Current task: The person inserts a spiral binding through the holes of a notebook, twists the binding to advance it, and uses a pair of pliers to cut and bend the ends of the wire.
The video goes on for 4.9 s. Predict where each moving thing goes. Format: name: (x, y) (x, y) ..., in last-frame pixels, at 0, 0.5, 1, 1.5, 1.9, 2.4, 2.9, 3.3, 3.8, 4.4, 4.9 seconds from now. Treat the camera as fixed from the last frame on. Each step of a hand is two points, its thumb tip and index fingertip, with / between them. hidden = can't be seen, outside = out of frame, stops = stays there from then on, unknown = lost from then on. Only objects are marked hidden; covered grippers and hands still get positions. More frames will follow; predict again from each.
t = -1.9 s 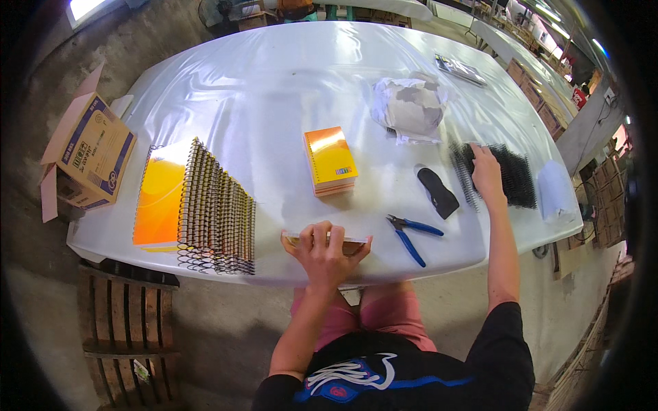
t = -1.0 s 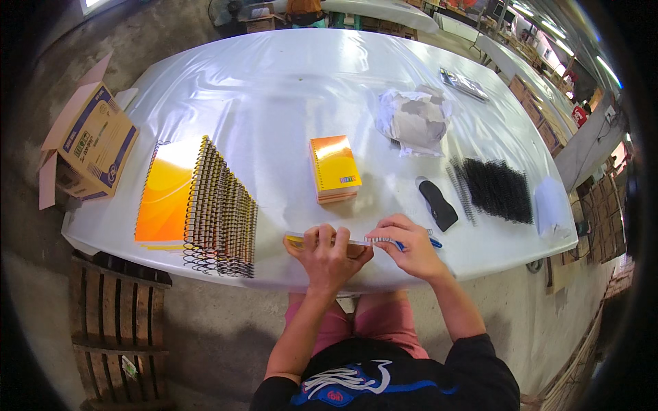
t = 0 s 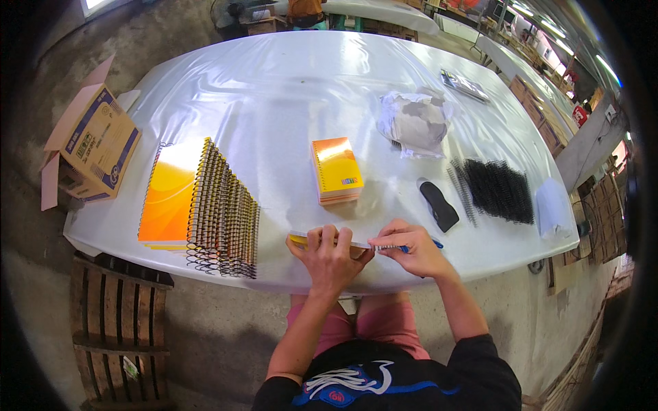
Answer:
yellow-orange notebook: (329, 246) (334, 245) (340, 249) (340, 249) (341, 251) (343, 249) (347, 247) (348, 249) (342, 241) (338, 230) (333, 218)
black spiral coil: (391, 248) (392, 251) (397, 267) (404, 273) (381, 259) (383, 259) (363, 246) (359, 249) (347, 228) (348, 216) (342, 208)
blue-handled pliers: (436, 245) (436, 245) (436, 245) (436, 245) (436, 245) (436, 245) (436, 245) (436, 245) (436, 245) (373, 259) (361, 272)
black rubber pad: (439, 206) (439, 206) (435, 195) (398, 256) (384, 234) (367, 252) (342, 222) (333, 225) (422, 189) stops
left hand: (370, 246)/(347, 240) (367, 252)/(346, 239) (372, 260)/(349, 248) (365, 263)/(347, 247) (367, 263)/(344, 246) (359, 251)/(323, 228) (360, 255)/(316, 225) (362, 257)/(321, 223) (325, 231)/(321, 230) (341, 239)/(330, 221) (328, 243)/(329, 223)
right hand: (385, 249)/(371, 239) (386, 251)/(374, 236) (441, 213)/(442, 192) (399, 253)/(384, 246) (393, 235)/(378, 225) (371, 234)/(355, 228) (353, 227)/(339, 222) (340, 225)/(330, 220) (419, 234)/(426, 201) (368, 278)/(367, 251) (353, 288)/(350, 254)

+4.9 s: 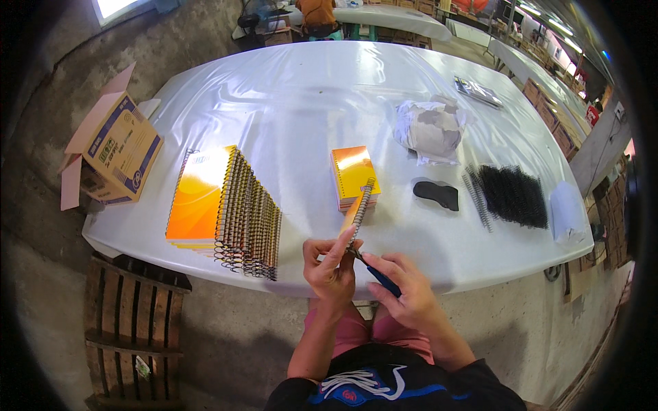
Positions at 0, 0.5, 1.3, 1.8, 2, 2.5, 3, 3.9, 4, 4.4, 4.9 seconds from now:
yellow-orange notebook: (353, 222) (355, 223) (200, 148) (195, 195) stops
yellow-orange notebook: (354, 170) (354, 170) (354, 170) (354, 170) (354, 170) (354, 170) (383, 166) (351, 249) stops
black spiral coil: (361, 213) (353, 206) (164, 137) (171, 186) (175, 186) (172, 191) stops
blue-handled pliers: (378, 272) (435, 244) (454, 238) stops
left hand: (348, 246)/(349, 227) (333, 236)/(305, 222) (151, 253)/(139, 228) (157, 241)/(159, 209) (158, 236)/(170, 202) (144, 294)/(137, 262) (345, 253)/(331, 228) (385, 254)/(362, 238) (385, 251)/(363, 242) (386, 250)/(367, 248) (386, 252)/(366, 248)
right hand: (370, 289)/(368, 257) (426, 260)/(435, 235) (231, 84)/(247, 60) (226, 153)/(216, 131) (221, 154)/(213, 140) (307, 146)/(318, 111) (388, 173)/(398, 169) (487, 195)/(486, 189) (489, 194)/(486, 183) (441, 224)/(430, 200) (400, 249)/(393, 244)

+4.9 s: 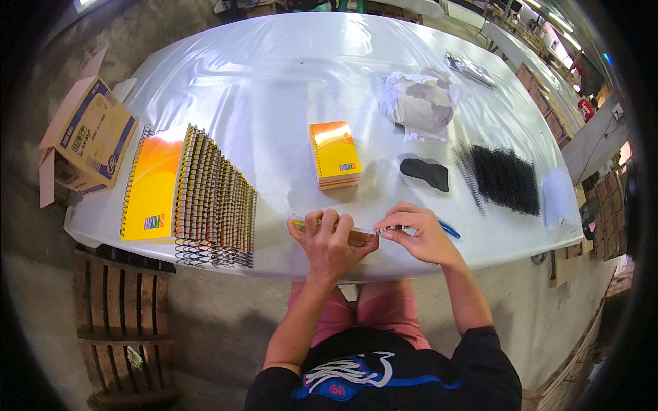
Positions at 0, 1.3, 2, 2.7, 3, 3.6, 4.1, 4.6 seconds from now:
yellow-orange notebook: (332, 231) (332, 234) (340, 235) (349, 234) (351, 222) (360, 231) (362, 231) (354, 215)
black spiral coil: (393, 228) (399, 248) (405, 247) (386, 251) (380, 231) (371, 231) (368, 216) (359, 199)
blue-handled pliers: (447, 228) (447, 228) (447, 228) (447, 228) (447, 228) (447, 228) (447, 228) (433, 229)
black rubber pad: (425, 173) (416, 171) (401, 235) (384, 233) (371, 204) (351, 216) (432, 172) (432, 172)
left hand: (370, 235)/(348, 231) (364, 245)/(341, 230) (361, 247)/(344, 233) (366, 242)/(338, 226) (368, 230)/(337, 209) (364, 234)/(326, 190) (332, 203)/(333, 209) (329, 214)/(282, 195)
right hand: (385, 233)/(378, 227) (422, 187)/(418, 161) (384, 234)/(368, 226) (375, 224)/(360, 215) (377, 212)/(363, 203) (355, 209)/(342, 197) (435, 197)/(449, 168) (419, 244)/(428, 213)

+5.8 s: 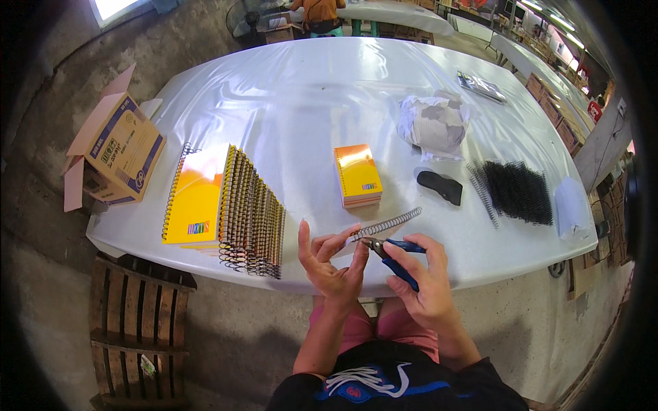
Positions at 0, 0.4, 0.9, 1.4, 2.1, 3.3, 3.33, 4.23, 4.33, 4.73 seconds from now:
yellow-orange notebook: (374, 231) (372, 224) (350, 219) (388, 250) (215, 97) (199, 191) stops
yellow-orange notebook: (358, 171) (358, 171) (358, 171) (358, 171) (358, 171) (358, 171) (358, 171) (372, 165) stops
black spiral coil: (387, 224) (378, 218) (372, 211) (388, 232) (192, 67) (176, 189) stops
blue-handled pliers: (394, 257) (395, 260) (393, 279) (458, 245) stops
left hand: (368, 241)/(303, 222) (364, 243)/(324, 227) (367, 248)/(357, 244) (327, 263)/(318, 250) (171, 262)/(147, 241) (173, 235)/(171, 205) (173, 236)/(170, 206) (363, 275)/(343, 246) (357, 228)/(338, 201) (359, 194)/(342, 179)
right hand: (388, 281)/(389, 247) (390, 283)/(389, 251) (413, 275)/(383, 270) (434, 263)/(437, 230) (293, 42)/(274, 36) (227, 135)/(221, 125) (226, 135)/(221, 126) (380, 180)/(391, 172) (377, 181)/(387, 173) (377, 179)/(390, 165)

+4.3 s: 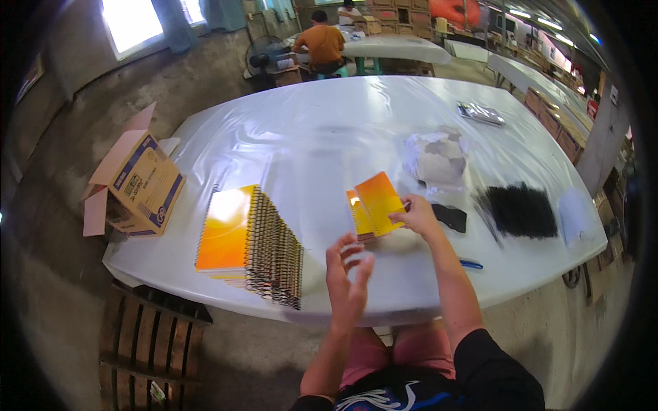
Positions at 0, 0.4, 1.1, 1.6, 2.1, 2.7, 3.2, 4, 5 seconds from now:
yellow-orange notebook: (380, 203) (383, 201) (371, 273) (374, 273) (372, 276) (373, 273) (372, 272) (385, 283) (383, 277)
black spiral coil: hidden hidden (479, 209) (487, 201) (421, 264) (427, 267) (419, 274) (438, 292) (417, 285)
black rubber pad: (450, 217) (450, 217) (450, 217) (450, 217) (450, 217) (450, 217) (450, 217) (426, 281) (407, 258)
left hand: (370, 259)/(352, 237) (372, 230)/(355, 217) (382, 275)/(376, 264) (404, 274)/(388, 265) (403, 275)/(388, 265) (401, 280)/(383, 261) (401, 278)/(382, 269) (408, 286)/(381, 276) (403, 285)/(375, 270)
right hand: (388, 217)/(398, 209) (388, 215)/(399, 201) (484, 223)/(490, 220) (489, 204)/(485, 196) (418, 267)/(411, 262) (414, 273)/(410, 263) (419, 266)/(415, 255) (429, 271)/(424, 270) (409, 266)/(402, 263)

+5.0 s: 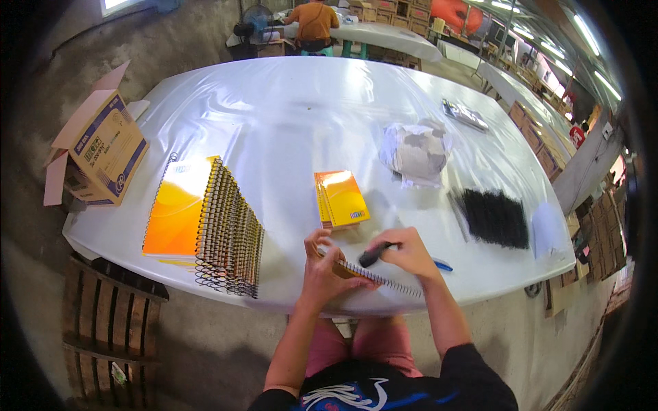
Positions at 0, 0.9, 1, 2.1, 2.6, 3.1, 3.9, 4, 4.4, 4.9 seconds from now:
yellow-orange notebook: (347, 269) (354, 271) (357, 270) (347, 236) (348, 248) (353, 291) (171, 211) (174, 209) stops
yellow-orange notebook: (343, 198) (343, 198) (343, 198) (343, 198) (343, 198) (343, 198) (343, 198) (343, 198) (343, 198) (358, 223)
black spiral coil: (382, 281) (362, 267) (363, 264) (357, 233) (352, 231) (344, 277) (146, 206) (149, 202) stops
blue-handled pliers: (442, 265) (442, 265) (442, 265) (372, 289) (398, 279) (440, 274) stops
black rubber pad: (375, 253) (351, 243) (382, 220) (421, 223) stops
left hand: (367, 279)/(339, 261) (362, 269)/(324, 245) (354, 263)/(324, 248) (341, 259)/(343, 241) (321, 250)/(302, 237) (303, 337)/(282, 321) (152, 253)/(143, 222) (154, 251)/(145, 221) (124, 330)/(110, 295) (331, 245)/(319, 229)
right hand: (377, 261)/(370, 257) (370, 242)/(358, 231) (395, 230)/(388, 216) (361, 304)/(361, 275) (389, 291)/(395, 263) (392, 259)/(399, 214) (207, 158)/(208, 155) (208, 157)/(208, 155) (329, 170)/(344, 152) (363, 233)/(373, 227)

